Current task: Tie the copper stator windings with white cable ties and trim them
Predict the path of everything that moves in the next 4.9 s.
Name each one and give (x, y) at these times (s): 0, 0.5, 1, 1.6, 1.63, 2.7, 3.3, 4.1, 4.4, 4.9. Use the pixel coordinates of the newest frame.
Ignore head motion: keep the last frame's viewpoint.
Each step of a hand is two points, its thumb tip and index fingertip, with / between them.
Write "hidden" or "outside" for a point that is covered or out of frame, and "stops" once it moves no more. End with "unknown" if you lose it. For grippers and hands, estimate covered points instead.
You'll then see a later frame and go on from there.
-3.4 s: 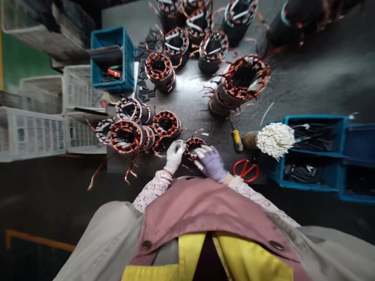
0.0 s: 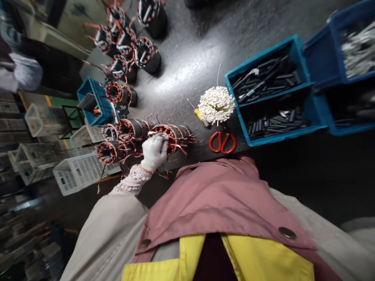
copper-wound stator: (162, 138) (164, 138) (159, 141) (150, 146) (150, 145) (159, 144) (155, 144) (156, 141) (165, 141) (173, 137)
black insulating sleeve: hidden hidden hidden (177, 144) (176, 144) (184, 139) (180, 139) (180, 138) (181, 143) (181, 143)

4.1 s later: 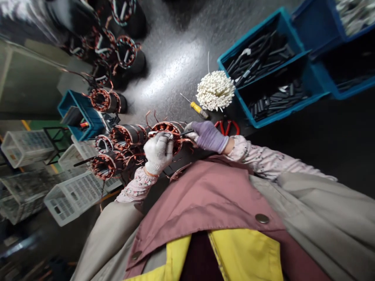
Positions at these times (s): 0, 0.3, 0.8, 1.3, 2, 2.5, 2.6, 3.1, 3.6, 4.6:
left hand: (170, 140)/(170, 139) (167, 143)/(167, 142) (166, 143)/(166, 143) (166, 145)/(167, 144) (161, 145)/(161, 146) (162, 144)/(162, 145) (162, 145)/(163, 146) (164, 144)/(164, 145) (166, 144)/(166, 144) (164, 137)/(165, 141)
right hand: (189, 133)/(186, 134) (206, 130)/(203, 131) (197, 130)/(194, 130) (190, 137)/(188, 138) (200, 125)/(196, 128) (201, 124)/(193, 127) (201, 124)/(193, 127) (200, 126)/(193, 129) (195, 129)/(189, 131) (177, 152)/(166, 141)

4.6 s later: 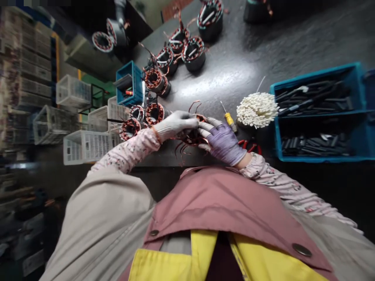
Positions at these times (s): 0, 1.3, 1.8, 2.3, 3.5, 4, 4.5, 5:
copper-wound stator: (194, 130) (195, 132) (186, 111) (185, 115) stops
left hand: (197, 125)/(194, 129) (192, 148)/(192, 146) (188, 122)/(191, 123) (196, 121)/(197, 121) (205, 138)/(204, 140) (199, 155)/(199, 153) (210, 151)/(200, 137) (223, 164)/(219, 166)
right hand: (198, 144)/(194, 131) (218, 129)/(209, 119) (214, 113)/(211, 111) (205, 123)/(206, 123) (209, 139)/(203, 136) (203, 133)/(202, 135) (203, 139)/(202, 137) (210, 139)/(203, 137)

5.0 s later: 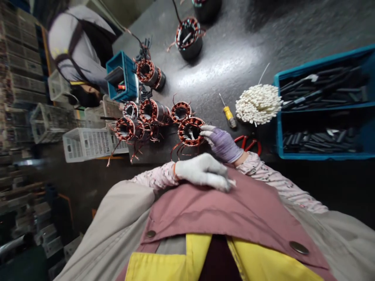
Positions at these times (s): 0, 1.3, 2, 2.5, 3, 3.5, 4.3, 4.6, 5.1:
copper-wound stator: (191, 131) hidden (176, 109) stops
right hand: (205, 137)/(199, 134) (195, 139)/(198, 132) (199, 144)/(200, 140) (196, 130)/(197, 126) (200, 122)/(203, 121) (198, 121)/(201, 122) (204, 143)/(204, 132) (202, 143)/(202, 133) (202, 143)/(200, 134)

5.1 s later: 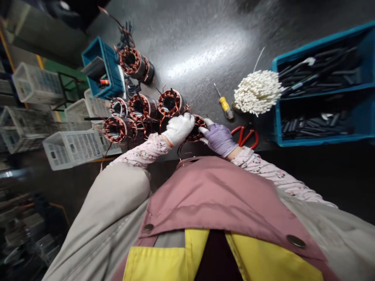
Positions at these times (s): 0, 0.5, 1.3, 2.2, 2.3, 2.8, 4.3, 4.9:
copper-wound stator: (195, 128) (192, 128) (192, 126) (194, 126) (188, 126) (168, 99) (161, 100) (161, 100)
copper-wound stator: hidden hidden hidden hidden (184, 133) (190, 128) (196, 129) (199, 125)
left hand: (189, 125)/(190, 118) (203, 136)/(202, 139) (187, 124)/(190, 120) (166, 138)/(168, 137) (163, 139)/(166, 138) (186, 138)/(188, 135) (199, 125)/(199, 125) (199, 135)/(201, 134)
right hand: (201, 138)/(199, 129) (202, 134)/(201, 123) (226, 117)/(216, 113) (194, 141)/(196, 135) (188, 140)/(193, 133) (169, 118)/(169, 110) (204, 136)/(200, 130) (203, 137)/(200, 130)

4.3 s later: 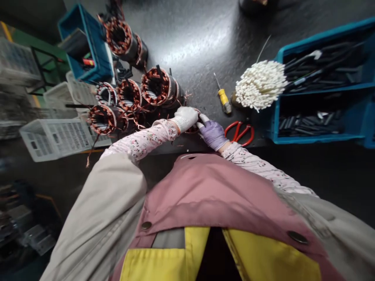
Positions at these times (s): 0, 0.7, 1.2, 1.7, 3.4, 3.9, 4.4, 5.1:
copper-wound stator: (192, 123) (195, 119) (190, 122) (191, 126) (183, 122) (183, 122) (183, 119) (186, 127)
left hand: (195, 118)/(195, 119) (195, 128)/(197, 128) (196, 124)/(197, 126) (194, 116)/(196, 110) (218, 149)/(214, 141) (182, 146)/(180, 143) (186, 132)/(186, 125) (183, 140)/(184, 131)
right hand: (200, 130)/(196, 123) (199, 132)/(196, 123) (199, 131)/(201, 121) (186, 102)/(182, 114) outside unknown

